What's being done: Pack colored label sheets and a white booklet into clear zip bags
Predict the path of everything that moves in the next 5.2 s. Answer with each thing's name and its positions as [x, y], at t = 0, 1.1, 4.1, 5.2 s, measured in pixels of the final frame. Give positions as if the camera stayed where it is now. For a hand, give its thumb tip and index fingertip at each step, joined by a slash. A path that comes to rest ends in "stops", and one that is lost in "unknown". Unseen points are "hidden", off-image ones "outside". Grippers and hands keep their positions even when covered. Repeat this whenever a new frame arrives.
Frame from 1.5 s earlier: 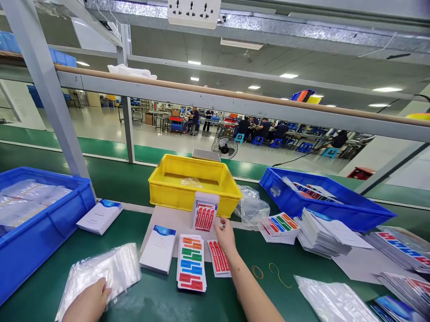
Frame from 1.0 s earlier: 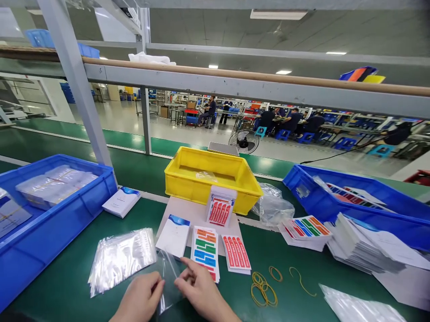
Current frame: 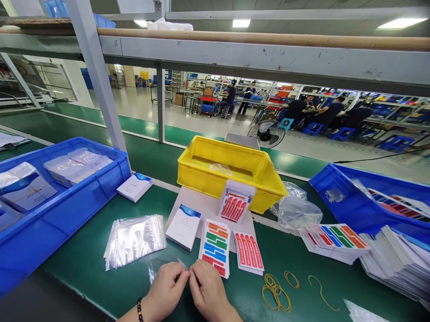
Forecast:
clear zip bag: [176, 273] [175, 298] hidden [250, 321]
white booklet with blue top: [184, 225] [182, 224] [213, 273] [212, 275]
multicolored label sheet: [215, 247] [215, 247] [213, 276] [211, 279]
red label sheet: [249, 251] [249, 251] [248, 243] [252, 249]
left hand: [189, 270]/[179, 288] [171, 275]/[168, 288] [212, 266]/[209, 272] [213, 264]/[207, 272]
right hand: [192, 271]/[190, 283] [184, 245]/[179, 234] [239, 250]/[250, 246] [257, 256]/[268, 246]

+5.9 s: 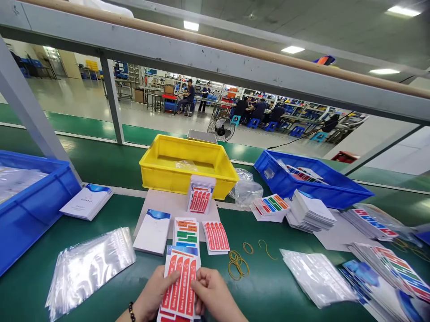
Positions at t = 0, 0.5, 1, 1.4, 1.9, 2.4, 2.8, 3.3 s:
clear zip bag: [217, 309] [217, 309] [217, 309] [203, 311] [206, 302] [204, 302] [200, 298] [200, 295]
white booklet with blue top: [181, 279] [185, 287] [195, 292] [213, 257] [210, 268] [205, 277] hidden hidden
multicolored label sheet: [178, 288] [181, 295] [191, 299] [208, 260] [205, 271] [201, 281] hidden hidden
red label sheet: [180, 284] [183, 295] [191, 298] [212, 266] [207, 277] [202, 285] hidden hidden
left hand: [181, 270]/[189, 281] [187, 286]/[188, 289] [193, 304]/[195, 286] [183, 309]/[191, 317] [187, 292]/[202, 295] [189, 293]/[201, 301] [188, 297]/[199, 306] [182, 292]/[191, 295]
right hand: [184, 278]/[192, 288] [201, 270]/[203, 273] [206, 278]/[202, 274] [232, 254]/[223, 241] [221, 265]/[213, 260] [217, 274]/[212, 276] [208, 308]/[201, 314] [211, 291]/[202, 290]

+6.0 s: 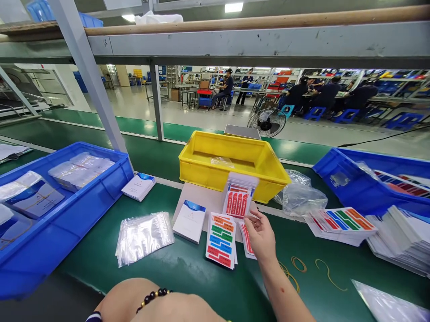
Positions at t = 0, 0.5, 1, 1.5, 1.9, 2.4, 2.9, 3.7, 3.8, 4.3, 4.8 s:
clear zip bag: [146, 236] [150, 231] [169, 252] [171, 266] [177, 270] [188, 278] [186, 277] [273, 313] stops
white booklet with blue top: [189, 220] [189, 220] [189, 220] [189, 220] [189, 220] [189, 220] [189, 220] [189, 219] [181, 241] [188, 272] [199, 276]
multicolored label sheet: [221, 240] [221, 240] [221, 240] [221, 240] [221, 240] [221, 240] [221, 240] [221, 240] [221, 240] [221, 238] [222, 270]
right hand: [245, 217]/[249, 210] [246, 244]/[243, 243] [197, 256]/[191, 253] [197, 271]/[187, 257] [198, 268]/[199, 284] [201, 268]/[196, 264] [193, 255]/[193, 256] [190, 240]/[191, 242] [187, 261]/[189, 262] [231, 228]/[231, 221] [236, 239]/[236, 246]

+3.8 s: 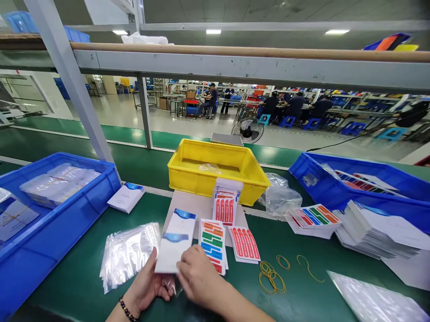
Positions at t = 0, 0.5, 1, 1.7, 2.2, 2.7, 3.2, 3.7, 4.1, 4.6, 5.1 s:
clear zip bag: [176, 288] [176, 288] [176, 288] [176, 288] [176, 288] [202, 289] [232, 291] [225, 289] [224, 287] [227, 294] [237, 227]
white booklet with blue top: [172, 252] [179, 285] [191, 288] [211, 280] [211, 278] [230, 281] [246, 258] hidden hidden hidden hidden
multicolored label sheet: [212, 244] [212, 245] [215, 278] [214, 283] [212, 285] [230, 288] [245, 260] hidden hidden hidden hidden
red label sheet: [244, 243] [244, 243] [244, 243] [245, 240] [219, 275] [230, 285] [249, 264] hidden hidden hidden hidden
left hand: [161, 248]/[178, 263] [178, 278]/[186, 278] [193, 268]/[207, 283] [213, 266]/[212, 271] [206, 256]/[213, 267] [226, 301]/[227, 304] [211, 283]/[221, 293] [213, 289]/[225, 295] [212, 284]/[224, 285] [220, 289]/[224, 305] [180, 253]/[182, 243]
right hand: [178, 273]/[181, 275] [220, 234]/[220, 227] [225, 244]/[225, 252] [253, 237]/[258, 246] [224, 269]/[230, 281] [242, 270]/[235, 263] [263, 257]/[253, 247] [240, 305]/[235, 303] [241, 290]/[237, 298] [235, 293]/[231, 303] [249, 227]/[242, 227]

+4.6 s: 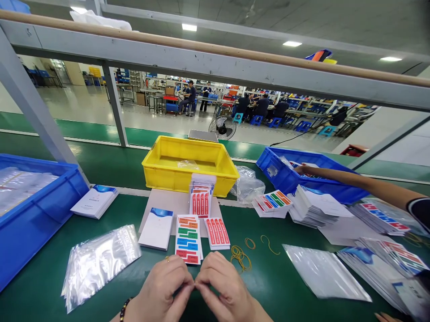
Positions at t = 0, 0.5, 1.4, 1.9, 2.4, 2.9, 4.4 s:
clear zip bag: [194, 285] [207, 219] [200, 202] stops
clear zip bag: [103, 264] [103, 264] [125, 256] [155, 284] [154, 272] [159, 278] [188, 291]
white booklet with blue top: [157, 228] [157, 228] [157, 228] [157, 228] [157, 228] [157, 228] [156, 284]
left hand: [188, 282]/[192, 296] [151, 253]/[154, 243] [127, 260]/[122, 277] [162, 264]/[159, 283] [166, 270]/[160, 289] [159, 262]/[154, 283] [155, 274]/[162, 273]
right hand: [203, 282]/[198, 293] [218, 218]/[213, 218] [197, 214]/[197, 210] [170, 270]/[158, 261] [170, 269]/[171, 283] [172, 271]/[165, 273] [194, 226]/[194, 222]

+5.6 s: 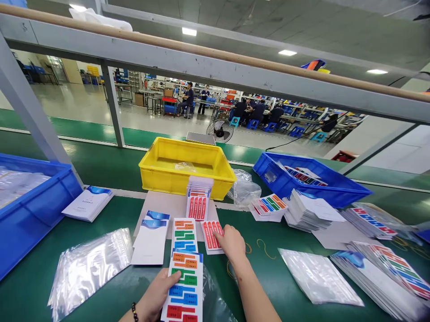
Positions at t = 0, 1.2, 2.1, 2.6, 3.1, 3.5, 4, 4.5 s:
clear zip bag: [216, 300] [202, 301] [203, 295] [204, 295] [203, 300] [193, 309] [193, 307] [191, 311]
white booklet with blue top: [185, 284] [218, 253] [212, 261] [210, 263] [204, 281] hidden hidden hidden
multicolored label sheet: [183, 288] [213, 256] [207, 265] [204, 267] [202, 285] hidden hidden hidden
red label sheet: [212, 235] [215, 260] [208, 269] [207, 272] [202, 291] hidden hidden hidden
left hand: [185, 269]/[188, 273] [189, 305]/[192, 314] [182, 297]/[194, 304] [181, 293]/[192, 291] [188, 306]/[198, 308] [184, 308]/[190, 312] [178, 307]/outside [184, 303]/[190, 321]
right hand: [217, 231]/[221, 234] [234, 248]/[226, 238] [223, 257]/[218, 254] [225, 260]/[220, 257] [223, 291]/[216, 268] outside/[196, 321] [212, 302]/[208, 314] [197, 309]/[194, 314]

